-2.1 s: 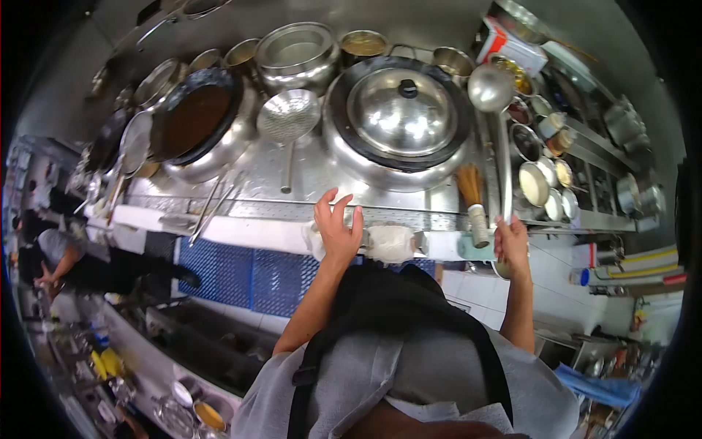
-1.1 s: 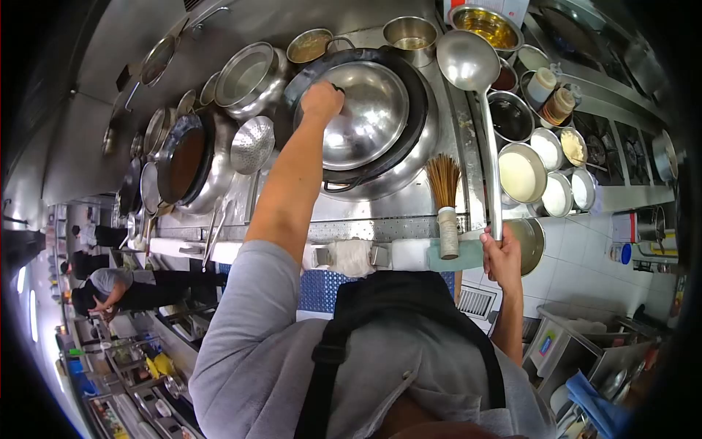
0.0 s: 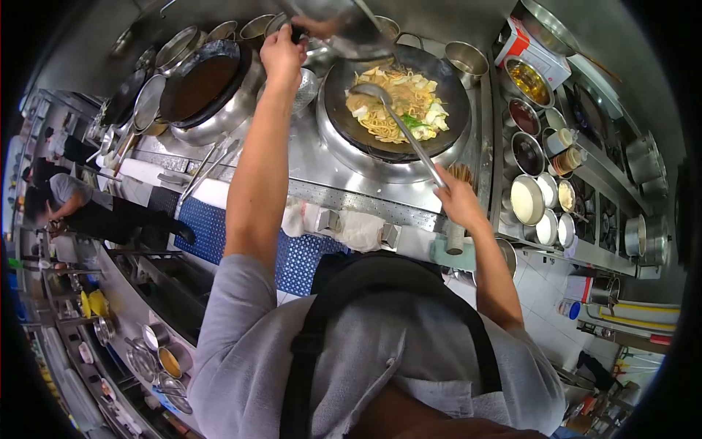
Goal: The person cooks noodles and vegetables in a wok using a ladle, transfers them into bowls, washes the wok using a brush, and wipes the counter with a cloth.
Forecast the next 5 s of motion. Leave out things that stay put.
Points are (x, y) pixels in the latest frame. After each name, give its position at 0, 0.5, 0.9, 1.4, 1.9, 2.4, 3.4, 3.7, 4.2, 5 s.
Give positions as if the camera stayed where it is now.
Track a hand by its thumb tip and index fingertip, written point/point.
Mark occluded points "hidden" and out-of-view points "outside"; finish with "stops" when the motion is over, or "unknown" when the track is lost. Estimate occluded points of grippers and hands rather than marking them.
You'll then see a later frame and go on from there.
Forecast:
domed steel wok lid with black knob: (342, 24) (181, 162) (205, 288) (246, 292) (266, 320) (264, 326) hidden hidden hidden hidden
long-handled steel ladle: (401, 127) (434, 126) (425, 117) (421, 143) (419, 145) (431, 161) (411, 147) (401, 150) (426, 163) (425, 146)
large black wok: (397, 102) (397, 102) (397, 102) (397, 102) (397, 102) (397, 102) (396, 98) (387, 116) (381, 115) (392, 115)
noodles with vegetables: (397, 105) (402, 107) (396, 108) (400, 91) (400, 91) (400, 91) (395, 105) (394, 129) (378, 112) (394, 91)
left hand: (287, 26)/(294, 31) (178, 197)/(182, 197) (207, 309)/(211, 310) (254, 296)/(248, 303) (274, 331)/(275, 334) (315, 292)/(315, 290) (398, 159)/(391, 164) (391, 198)/(386, 195) (382, 188)/(379, 189) (385, 194)/(378, 195)
right hand: (438, 192)/(439, 165) (454, 183)/(455, 163) (439, 175)/(444, 157) (430, 187)/(439, 165) (428, 183)/(441, 163) (444, 189)/(448, 171) (456, 208)/(459, 188) (452, 214)/(453, 190) (488, 254)/(486, 219) (458, 220)/(463, 194)

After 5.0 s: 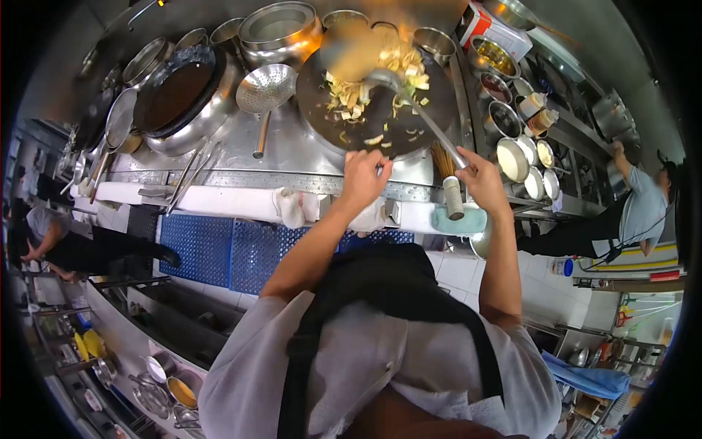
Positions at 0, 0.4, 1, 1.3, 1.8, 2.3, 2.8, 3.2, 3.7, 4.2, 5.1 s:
long-handled steel ladle: (422, 114) (421, 118) (423, 94) (432, 117) (424, 113) (425, 112) (428, 112) (425, 118) (413, 117) (379, 79) (433, 115)
large black wok: (377, 97) (380, 84) (386, 85) (384, 83) (383, 96) (386, 105) (383, 115) (380, 99) (379, 84) (381, 79) (390, 105)
noodles with vegetables: (375, 75) (373, 91) (372, 97) (375, 101) (375, 91) (373, 84) (375, 73) (373, 80) (370, 91) (370, 91) (374, 84)
left hand: (391, 163)/(385, 165) (394, 133)/(386, 132) (394, 133)/(385, 132) (396, 134)/(387, 135) (403, 159)/(396, 159) (404, 180)/(398, 181) (403, 194)/(395, 195) (398, 161)/(393, 163) (389, 135)/(385, 133) (434, 201)/(438, 191) (404, 180)/(396, 180)
right hand: (463, 177)/(463, 153) (458, 158)/(455, 138) (446, 127)/(443, 115) (476, 155)/(470, 137) (479, 160)/(470, 140) (472, 164)/(466, 142) (477, 177)/(473, 152) (473, 180)/(470, 156) (423, 178)/(430, 159) (403, 117)/(402, 101) (485, 182)/(476, 151)

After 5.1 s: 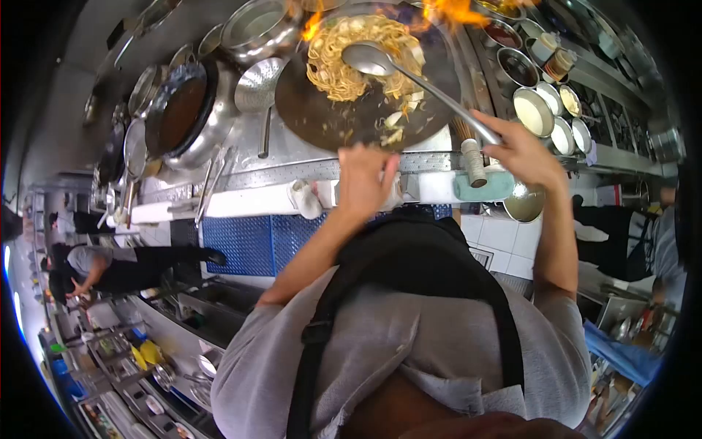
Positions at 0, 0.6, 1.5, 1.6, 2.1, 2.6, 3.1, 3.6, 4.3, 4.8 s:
long-handled steel ladle: (417, 81) (417, 52) (394, 67) (393, 81) (413, 97) (409, 88) (403, 87) (407, 77) (420, 118) (419, 104)
large black wok: (369, 81) (363, 69) (369, 54) (369, 54) (370, 60) (367, 67) (366, 68) (365, 68) (367, 55) (363, 61)
noodles with vegetables: (362, 57) (355, 64) (370, 58) (367, 56) (369, 78) (364, 74) (362, 53) (361, 53) (365, 56) (367, 81)
left hand: (398, 160)/(390, 162) (386, 125)/(380, 126) (387, 105)/(381, 106) (388, 104)/(382, 106) (393, 108)/(386, 111) (399, 122)/(393, 125) (400, 133)/(395, 134) (398, 134)/(392, 137) (386, 108)/(381, 109) (395, 116)/(387, 118)
right hand: (491, 150)/(476, 114) (469, 139)/(467, 106) (425, 111)/(422, 89) (443, 127)/(435, 101) (487, 140)/(465, 105) (472, 137)/(460, 108) (476, 136)/(461, 108) (472, 130)/(463, 100) (483, 185)/(481, 162) (499, 149)/(484, 128)

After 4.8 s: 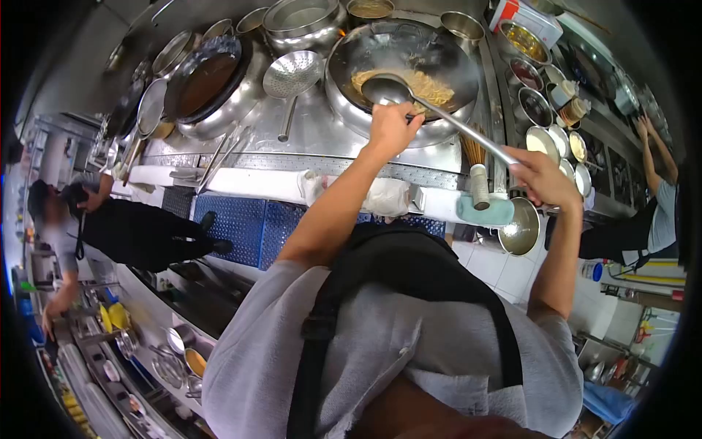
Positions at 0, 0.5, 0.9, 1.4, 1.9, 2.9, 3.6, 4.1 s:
long-handled steel ladle: (448, 117) (476, 125) (472, 113) (492, 120) (446, 113) (474, 119) (450, 114) (448, 114)
large black wok: (403, 70) (401, 70) (403, 72) (403, 67) (406, 67) (414, 97) (408, 69) (401, 71)
noodles with vegetables: (406, 87) (397, 79) (398, 71) (394, 81) (397, 77) (416, 58) (405, 83) (400, 80)
left hand: (423, 125)/(415, 126) (423, 123)/(415, 123) (427, 124)/(418, 122) (425, 123)/(418, 123) (415, 120)/(411, 116) (422, 185)/(407, 187) (429, 129)/(414, 128) (429, 127)/(416, 127)
right hand: (512, 169)/(500, 150) (546, 180)/(535, 153) (529, 159)/(520, 133) (559, 175)/(548, 148) (460, 179)/(466, 164) (505, 177)/(501, 148) (497, 166)/(489, 139) (504, 171)/(497, 144)

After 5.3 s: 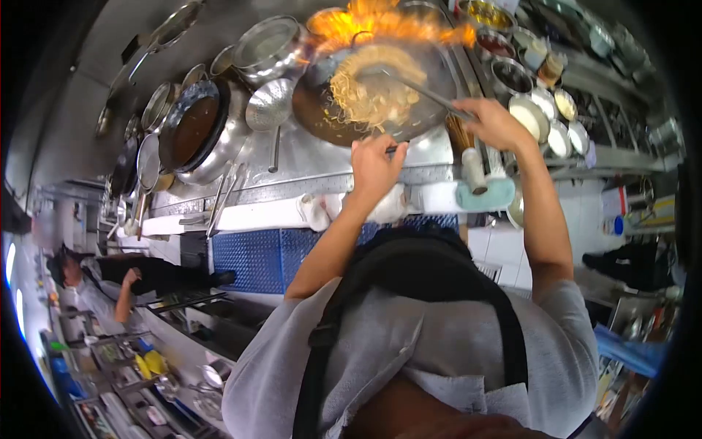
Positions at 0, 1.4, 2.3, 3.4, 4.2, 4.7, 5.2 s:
long-handled steel ladle: (415, 87) (450, 84) (405, 107) (408, 87) (405, 90) (437, 104) (418, 94)
large black wok: (375, 92) (370, 74) (370, 74) (368, 98) (372, 95) (369, 103) (372, 81)
noodles with vegetables: (376, 88) (359, 80) (375, 82) (359, 65) (372, 78) (362, 84) (365, 80)
small white cloth: (315, 212) (315, 212) (333, 180) (369, 176) (371, 158) (377, 172) (368, 134)
left hand: (407, 145)/(394, 147) (384, 133)/(378, 118) (330, 173)/(338, 164) (370, 160)/(372, 158) (367, 144)/(372, 144) (374, 149)/(380, 149) (366, 122)/(372, 123)
right hand: (469, 121)/(457, 97) (499, 132)/(491, 107) (461, 142)/(449, 124) (465, 147)/(461, 121) (450, 129)/(445, 106) (508, 150)/(490, 122) (464, 154)/(465, 139)

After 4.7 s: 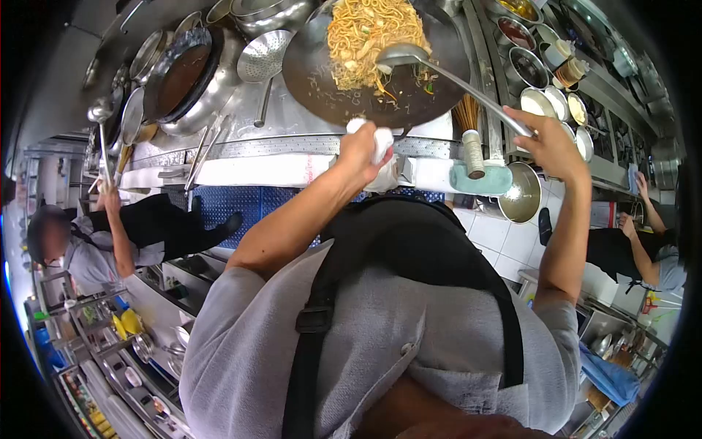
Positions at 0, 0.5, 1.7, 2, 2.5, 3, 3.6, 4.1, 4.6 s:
long-handled steel ladle: (452, 78) (431, 63) (431, 89) (434, 60) (415, 68) (409, 55) (447, 34) (419, 70) (383, 203)
large black wok: (375, 64) (380, 42) (382, 36) (389, 37) (372, 47) (366, 54) (367, 44) (358, 62) (321, 229)
noodles with vegetables: (373, 41) (375, 39) (383, 31) (399, 30) (355, 27) (334, 19) (358, 48) (337, 37) (311, 252)
small white cloth: (373, 139) (369, 97) (370, 87) (379, 95) (370, 123) (357, 139) (354, 104) (362, 164) (362, 297)
left hand: (374, 114)/(379, 115) (367, 84)/(374, 86) (370, 75)/(374, 75) (374, 83)/(377, 82) (372, 108)/(374, 106) (363, 115)/(367, 114) (357, 96)/(362, 96) (366, 152)/(360, 133) (363, 289)/(350, 277)
right hand: (520, 143)/(507, 110) (470, 136)/(473, 120) (468, 157)/(468, 140) (479, 106)/(473, 84) (466, 130)/(464, 105) (456, 134)/(459, 111) (445, 130)/(449, 122) (441, 155)/(449, 118) (452, 226)/(429, 202)

